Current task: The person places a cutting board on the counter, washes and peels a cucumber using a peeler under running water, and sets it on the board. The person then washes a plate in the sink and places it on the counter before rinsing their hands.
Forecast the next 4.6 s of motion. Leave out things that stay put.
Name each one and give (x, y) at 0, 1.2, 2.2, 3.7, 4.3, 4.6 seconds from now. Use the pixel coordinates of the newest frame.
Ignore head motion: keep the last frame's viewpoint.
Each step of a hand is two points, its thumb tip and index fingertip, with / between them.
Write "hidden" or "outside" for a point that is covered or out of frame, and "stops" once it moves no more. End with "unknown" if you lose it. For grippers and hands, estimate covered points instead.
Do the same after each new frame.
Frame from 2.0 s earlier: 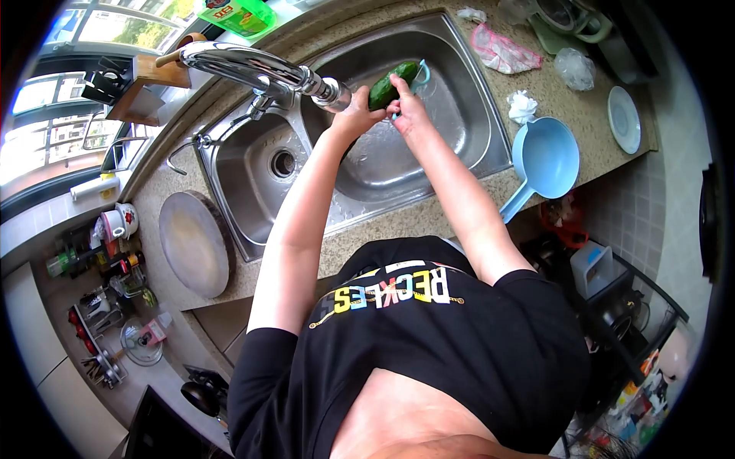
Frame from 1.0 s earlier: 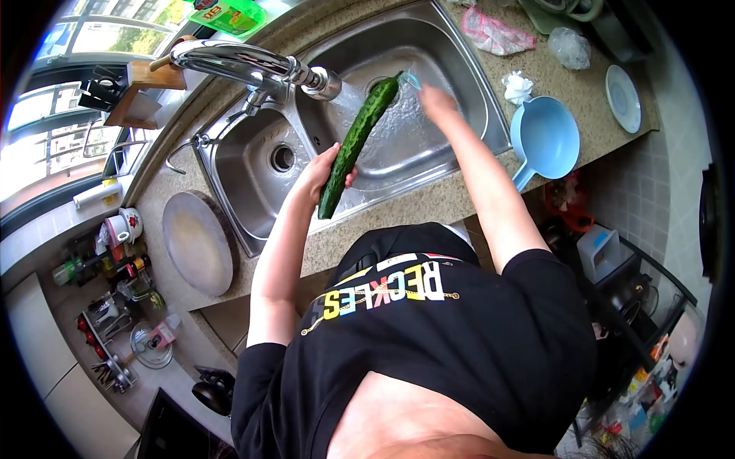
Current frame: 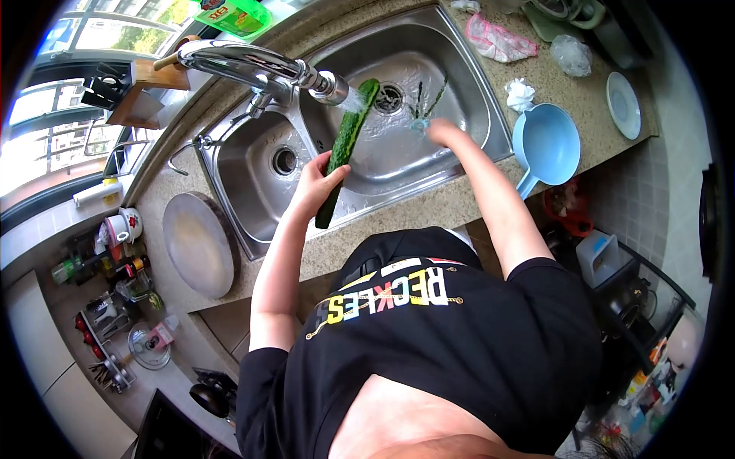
green cucumber: (342, 151) (371, 149) (358, 148) (352, 154) (346, 160) (374, 126)
light blue peeler: (423, 125) (401, 89) (425, 101) (413, 115) (403, 117) (413, 103)
left hand: (347, 171)/(345, 158) (373, 183)/(367, 166) (356, 178)/(353, 154) (346, 192)/(340, 174) (343, 195)/(340, 186) (363, 155)/(358, 135)
right hand: (423, 130)/(434, 133) (397, 88)/(392, 100) (427, 114)/(434, 117) (417, 123)/(425, 134) (405, 125)/(410, 137) (415, 84)/(398, 91)

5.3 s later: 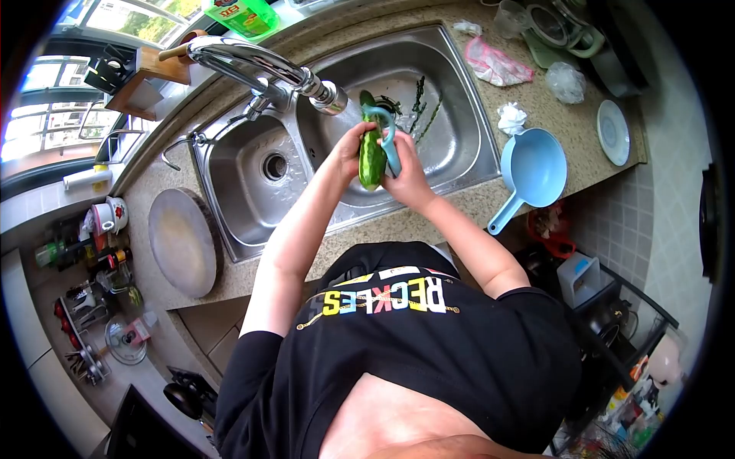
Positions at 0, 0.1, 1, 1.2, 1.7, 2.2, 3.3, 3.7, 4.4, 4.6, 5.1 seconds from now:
green cucumber: (370, 143) (355, 140) (343, 166) (343, 165) (341, 158) (352, 155) (337, 156) (339, 157) (337, 162) (334, 159) (361, 104)
light blue peeler: (388, 138) (401, 136) (381, 124) (412, 105) (370, 129) (392, 122) (422, 105) (414, 110) (422, 127) (411, 138) (401, 144)
left hand: (374, 124)/(383, 130) (365, 136)/(368, 141) (348, 176)/(339, 174) (348, 181)/(337, 172) (338, 178)/(328, 159) (345, 180)/(335, 158) (339, 171)/(331, 160) (340, 183)/(330, 165) (332, 184)/(323, 166) (336, 178)/(328, 160) (362, 117)/(359, 129)
right hand: (378, 165)/(387, 138) (397, 160)/(401, 147) (393, 141)/(397, 135) (415, 117)/(421, 116) (382, 147)/(389, 141) (387, 116)/(383, 124) (418, 127)/(422, 126) (417, 122)/(421, 124) (426, 133)/(432, 138) (413, 147)/(419, 153) (401, 155)/(402, 160)

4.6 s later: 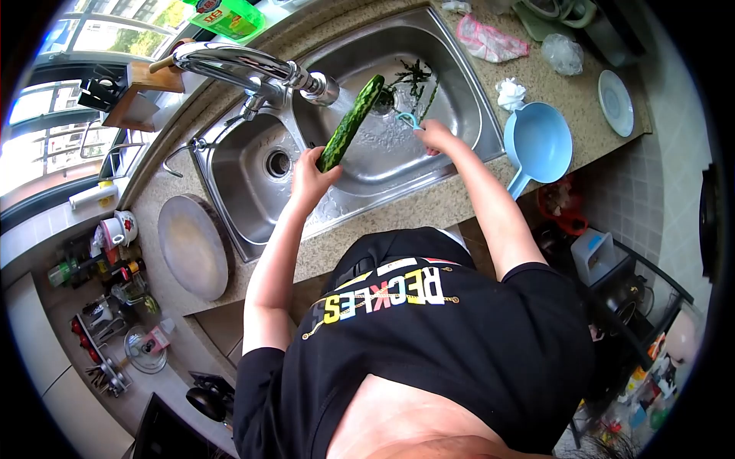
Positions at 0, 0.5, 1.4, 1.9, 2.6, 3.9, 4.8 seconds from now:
green cucumber: (333, 150) (355, 92) (353, 143) (339, 128) (290, 144) (277, 169) (275, 189)
light blue peeler: (411, 123) (401, 129) (425, 95) (410, 112) (400, 128) (357, 114) (357, 114)
left hand: (337, 168)/(327, 151) (357, 105)/(356, 117) (347, 127)/(361, 139) (354, 136)/(345, 124) (306, 146)/(289, 135) (285, 169)/(273, 162) (288, 186)/(274, 179)
right hand: (414, 131)/(420, 137) (402, 141)/(404, 145) (424, 107)/(430, 109) (413, 125)/(414, 128) (400, 139)/(405, 148) (350, 109)/(350, 115) (351, 102)/(340, 110)

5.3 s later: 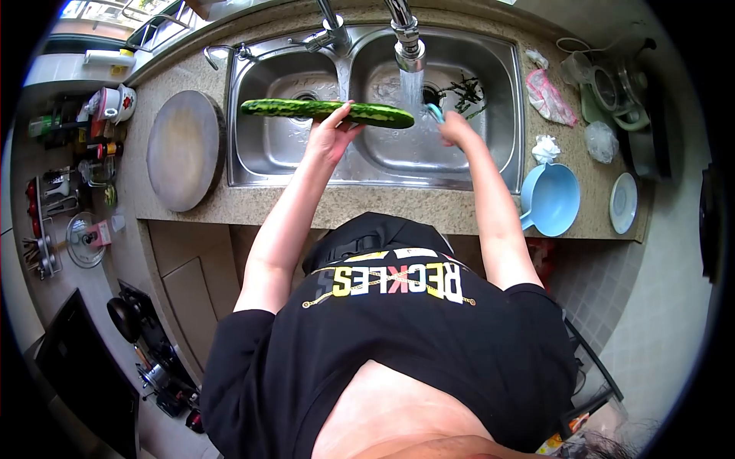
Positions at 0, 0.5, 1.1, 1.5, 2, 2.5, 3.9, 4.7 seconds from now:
green cucumber: (328, 110) (420, 79) (369, 83) (365, 93) (349, 111) (351, 118) (437, 88) (382, 91)
light blue peeler: (435, 112) (486, 149) (469, 109) (466, 97) (468, 10) outside hidden hidden
left hand: (346, 109)/(341, 105) (425, 66)/(428, 73) (366, 69)/(371, 75) (368, 81)/(371, 85) (359, 100)/(360, 102) (352, 105)/(358, 109) (420, 63)/(424, 69) (349, 82)/(355, 83)
right hand: (439, 124)/(440, 125) (478, 135)/(481, 133) (470, 126)/(474, 126) (461, 111)/(464, 113) (488, 29)/(481, 15) outside (513, 109)/(496, 99) (427, 83)/(416, 79)

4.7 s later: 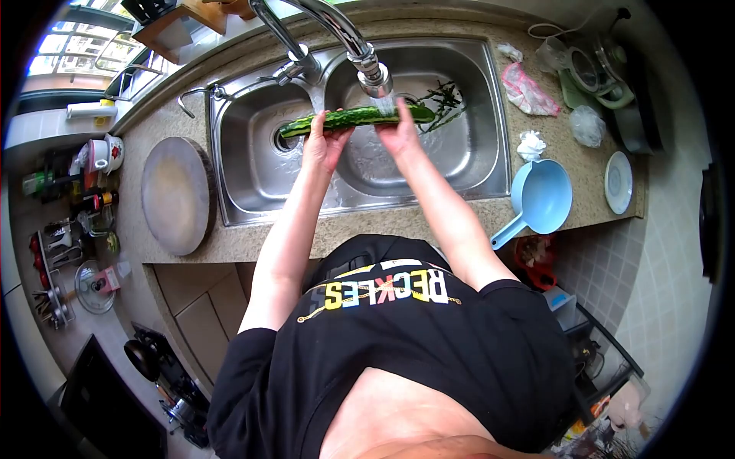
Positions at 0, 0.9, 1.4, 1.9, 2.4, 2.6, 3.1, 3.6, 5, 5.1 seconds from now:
green cucumber: (356, 116) (373, 116) (448, 109) (382, 116) (353, 133) (362, 136) (358, 162) (295, 210) (162, 204) (164, 204)
left hand: (321, 114)/(327, 113) (338, 109)/(350, 113) (368, 100)/(375, 98) (259, 92)/(257, 89) (252, 67)/(266, 70) (259, 58)/(271, 63) (354, 192)/(348, 156) (296, 225)/(298, 199) (175, 210)/(151, 202) (175, 207)/(152, 202)
right hand: (400, 100)/(389, 98) (437, 105)/(423, 106) (490, 110)/(479, 107) (434, 108)/(417, 110) (402, 107)/(386, 111) (407, 119)/(396, 127) (389, 129)/(382, 139) (410, 144)/(405, 147) (404, 170)/(404, 162) (401, 174)/(402, 165)

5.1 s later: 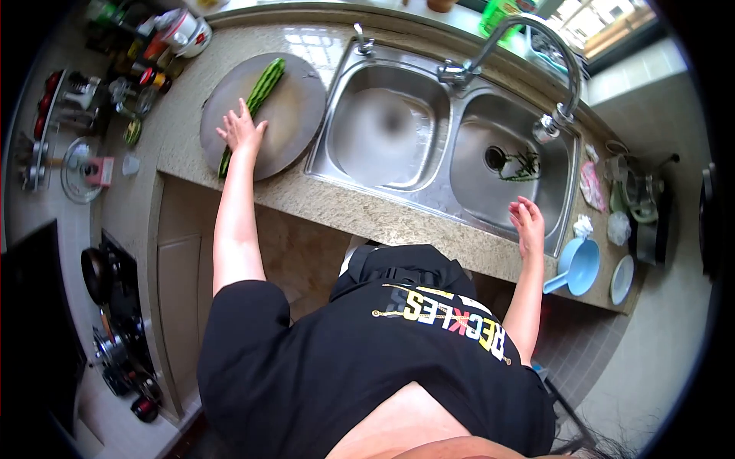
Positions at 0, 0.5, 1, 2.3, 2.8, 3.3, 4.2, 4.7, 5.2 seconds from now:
white and blue plate: (621, 280) (621, 280) (621, 280) (554, 196) (527, 164) (522, 162) (524, 173) (521, 169) (516, 159)
chrome faucet lever: (443, 69) (443, 69) hidden (459, 72) (448, 71) stops
left hand: (262, 124)/(240, 101) (370, 137)/(374, 123) (459, 179)/(464, 169) (468, 87)/(470, 59) (449, 89)/(457, 63) (533, 191)/(543, 171) (502, 149)/(500, 156) (499, 147)/(498, 155) (491, 138)/(489, 148)
right hand: (520, 205)/(518, 199) (603, 253)/(597, 248) (612, 291)/(604, 289) (570, 229)/(567, 220) (542, 196)/(539, 190) (539, 192)/(536, 184) (516, 156)/(530, 142) (509, 162)/(518, 149) (519, 178)/(525, 164)

